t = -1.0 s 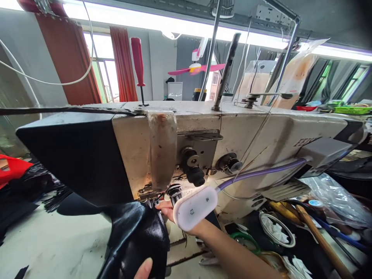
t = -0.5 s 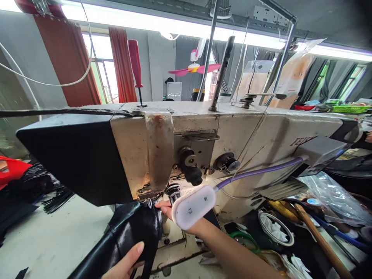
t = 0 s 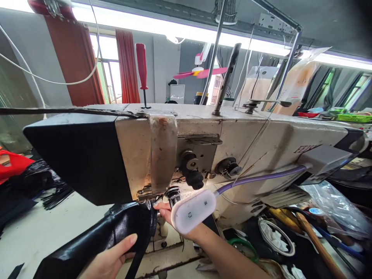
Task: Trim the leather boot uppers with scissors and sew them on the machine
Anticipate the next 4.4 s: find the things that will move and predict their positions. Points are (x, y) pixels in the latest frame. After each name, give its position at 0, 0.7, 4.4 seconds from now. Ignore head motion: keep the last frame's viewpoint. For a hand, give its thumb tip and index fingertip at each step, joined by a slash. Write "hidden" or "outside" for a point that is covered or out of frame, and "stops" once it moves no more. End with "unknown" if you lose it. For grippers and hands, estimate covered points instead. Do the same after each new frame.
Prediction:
black leather boot upper: (113, 236) (114, 235) outside
left hand: (139, 230)/(143, 221) (142, 221)/(146, 217) outside

